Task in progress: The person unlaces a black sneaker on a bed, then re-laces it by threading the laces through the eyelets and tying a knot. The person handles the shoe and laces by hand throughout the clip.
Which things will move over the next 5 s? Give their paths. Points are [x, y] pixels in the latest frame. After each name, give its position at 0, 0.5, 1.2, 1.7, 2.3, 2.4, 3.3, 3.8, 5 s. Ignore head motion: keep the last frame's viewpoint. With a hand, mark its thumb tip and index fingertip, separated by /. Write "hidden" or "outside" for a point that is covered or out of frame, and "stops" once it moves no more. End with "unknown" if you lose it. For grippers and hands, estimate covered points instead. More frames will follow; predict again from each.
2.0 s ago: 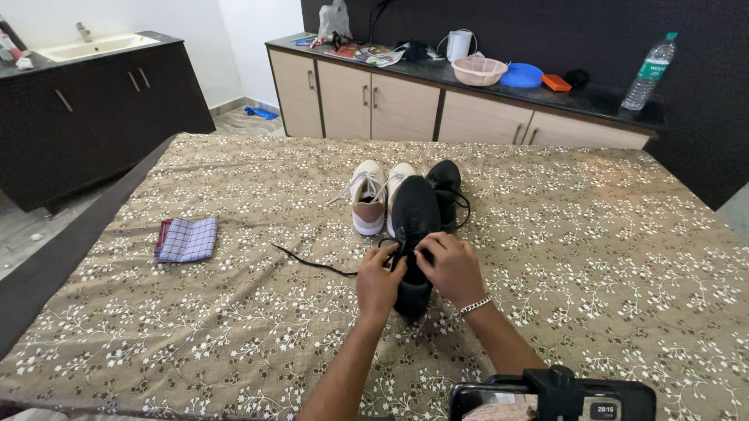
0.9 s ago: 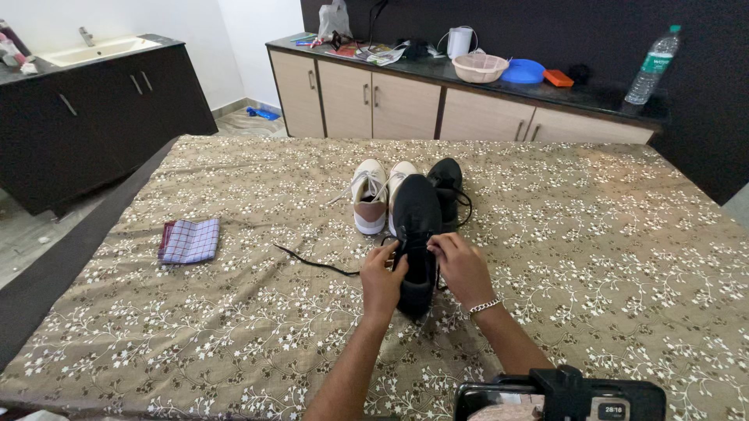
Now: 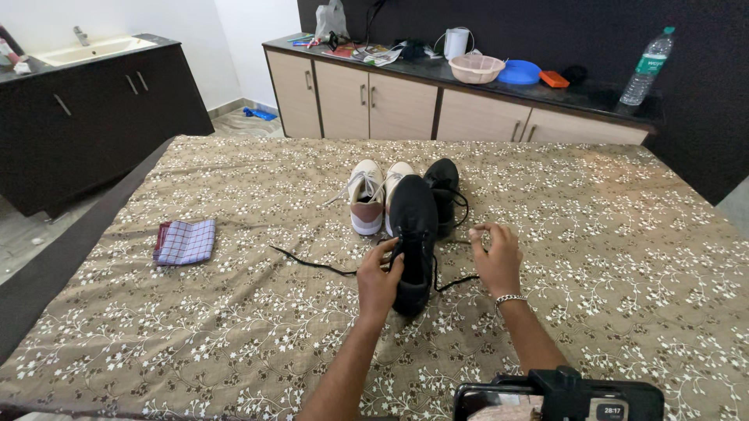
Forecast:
black shoelace: [451, 242] [409, 240] [404, 235] [401, 240] [430, 261] [427, 264] [424, 260] [416, 265] [412, 268]
left hand: [401, 255]/[395, 238] [404, 248]/[398, 238] [397, 246]/[394, 237] [391, 245]/[388, 238] [391, 229]/[395, 225] [394, 232]/[397, 229] [349, 260]/[363, 231] [389, 277]/[368, 236] [382, 262]/[361, 234]
right hand: [473, 233]/[478, 233] [414, 255]/[419, 239] [414, 245]/[414, 235] [417, 252]/[425, 239] [438, 268]/[441, 266] [432, 266]/[439, 263] [419, 262]/[426, 255] [416, 268]/[420, 263] [413, 272]/[417, 265]

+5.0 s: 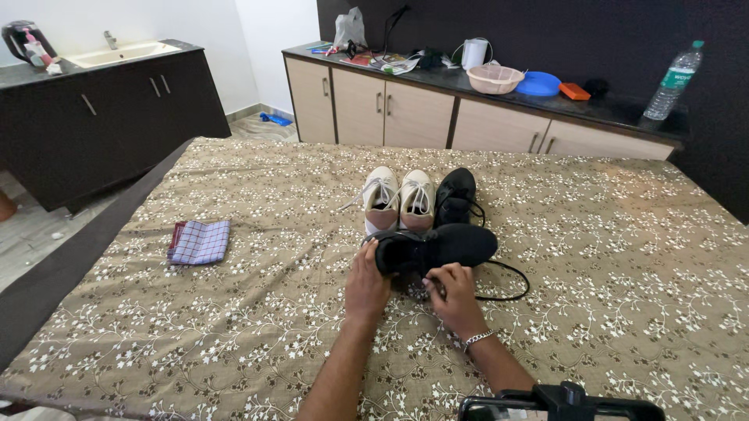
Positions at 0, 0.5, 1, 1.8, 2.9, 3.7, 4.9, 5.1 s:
black shoelace: [425, 278] [419, 292] [415, 293] [413, 286] [413, 285] [429, 291] [419, 289] [421, 289]
left hand: [394, 272]/[374, 242] [395, 275]/[373, 242] [403, 285]/[398, 278] [412, 271]/[409, 272] [415, 277]/[410, 269] [422, 292]/[415, 284] [415, 231]/[404, 236] [420, 235]/[410, 235]
right hand: [426, 283]/[430, 275] [414, 311]/[425, 304] [415, 293]/[433, 289] [408, 313]/[410, 301] [410, 310]/[409, 293] [436, 269]/[438, 260] [425, 280]/[430, 265] [429, 276]/[431, 268]

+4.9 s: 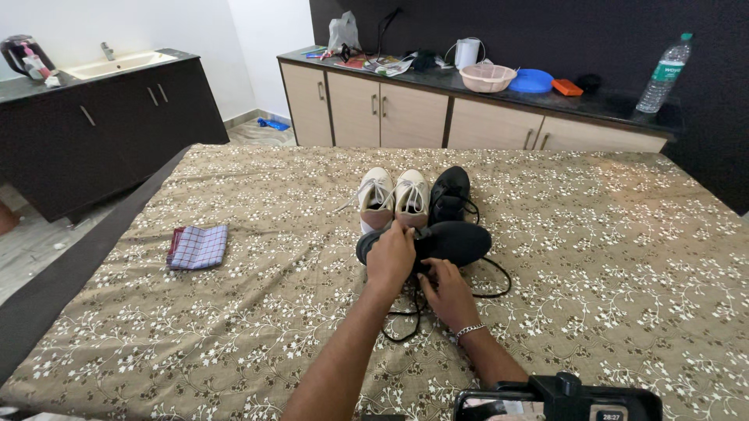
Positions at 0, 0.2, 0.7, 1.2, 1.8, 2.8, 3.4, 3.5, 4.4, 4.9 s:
left hand: [411, 228]/[400, 235] [416, 233]/[406, 233] [417, 259]/[406, 236] [399, 229]/[380, 214] [417, 259]/[409, 253] [419, 261]/[417, 256] [398, 234]/[395, 232] [400, 235]/[397, 233] [396, 230]/[395, 228] [419, 256]/[415, 253]

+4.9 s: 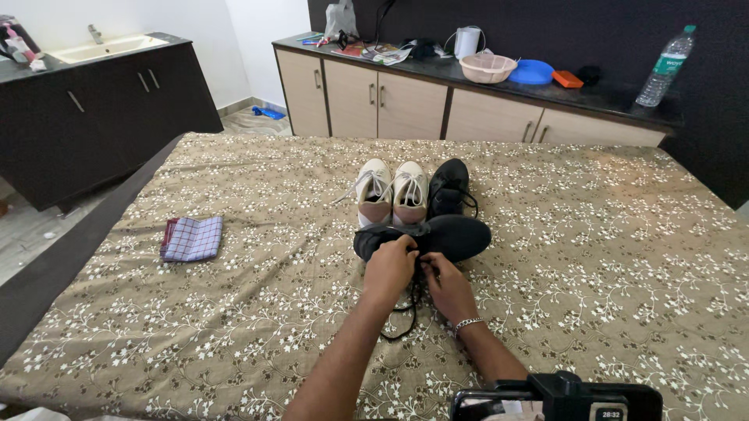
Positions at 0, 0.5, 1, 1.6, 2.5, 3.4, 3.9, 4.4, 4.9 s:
black sneaker: [424, 239] [424, 239] [422, 238] [422, 239] [425, 240] [421, 209] [409, 207] [406, 208] [398, 207]
black shoelace: [417, 278] [415, 276] [415, 276] [416, 278] [415, 283] [433, 239] [433, 239] [452, 266] [498, 215]
left hand: [416, 250]/[412, 247] [399, 233]/[396, 228] [403, 237]/[396, 223] [413, 248]/[412, 245] [390, 242]/[382, 222] [404, 254]/[389, 232] [401, 247]/[385, 232] [401, 244]/[375, 231] [404, 261]/[381, 233]
right hand: [425, 266]/[426, 258] [424, 266]/[427, 258] [423, 266]/[426, 254] [423, 268]/[423, 252] [411, 282]/[426, 257] [429, 251]/[448, 233] [429, 244]/[441, 222] [449, 278]/[441, 279] [511, 254]/[510, 222]

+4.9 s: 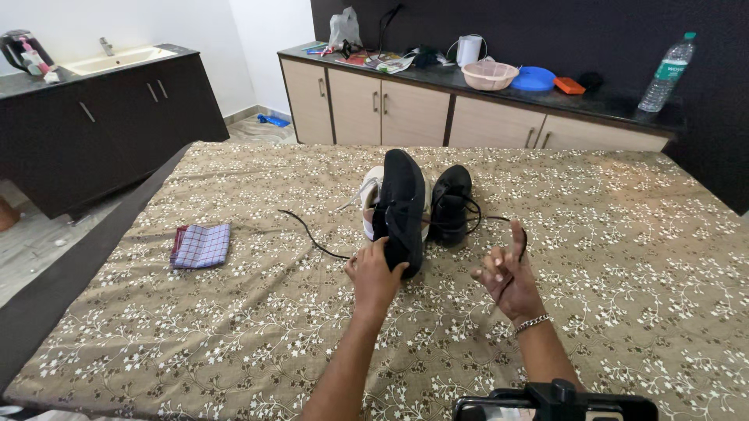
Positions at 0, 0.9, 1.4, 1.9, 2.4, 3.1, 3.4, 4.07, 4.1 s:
black shoelace: [497, 219] [450, 264] [438, 256] [423, 256] [423, 261] [406, 211] [393, 202] [401, 215] [401, 215]
left hand: [407, 265]/[384, 237] [420, 266]/[413, 247] [429, 266]/[424, 265] [424, 259]/[421, 253] [390, 234]/[384, 225] [378, 215]/[375, 210] [376, 217]/[373, 215] [385, 225]/[381, 222] [385, 225]/[381, 222]
right hand: [512, 257]/[511, 226] [457, 257]/[449, 270] [466, 251]/[462, 256] [466, 249]/[472, 234] [433, 259]/[427, 256] [411, 212]/[411, 213] [398, 212]/[397, 205] [399, 226]/[400, 220] [399, 226]/[401, 220]

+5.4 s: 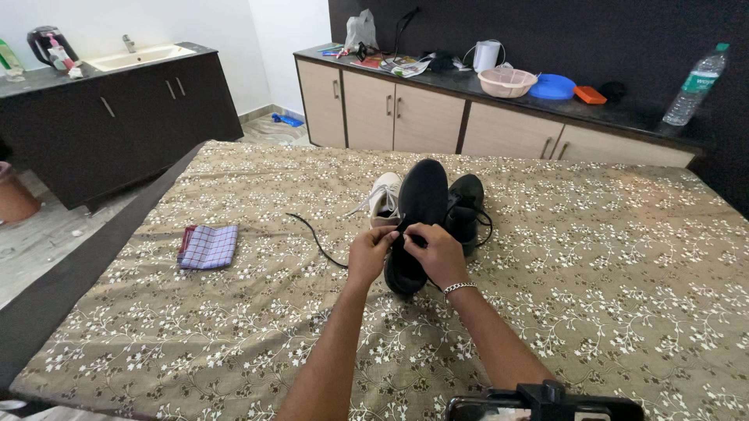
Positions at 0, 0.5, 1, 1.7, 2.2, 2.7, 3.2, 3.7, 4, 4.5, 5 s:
black shoelace: [401, 234] [403, 231] [393, 227] [395, 231] [388, 247] [358, 247] [342, 265] [338, 266] [357, 269] [379, 231] [380, 244]
left hand: [395, 233]/[395, 229] [400, 234]/[397, 229] [384, 228]/[384, 229] [394, 240]/[389, 233] [386, 249]/[382, 248] [337, 254]/[348, 242] [290, 264]/[295, 264] [266, 276]/[272, 278] [334, 263]/[333, 274] [375, 238]/[369, 223] [382, 238]/[382, 242]
right hand: [405, 240]/[408, 233] [406, 239]/[409, 233] [398, 247]/[405, 229] [400, 246]/[408, 232] [401, 253]/[408, 233] [401, 255]/[409, 233] [399, 255]/[408, 232] [397, 255]/[405, 234] [404, 247]/[428, 220] [414, 244]/[436, 231] [419, 252]/[440, 219]

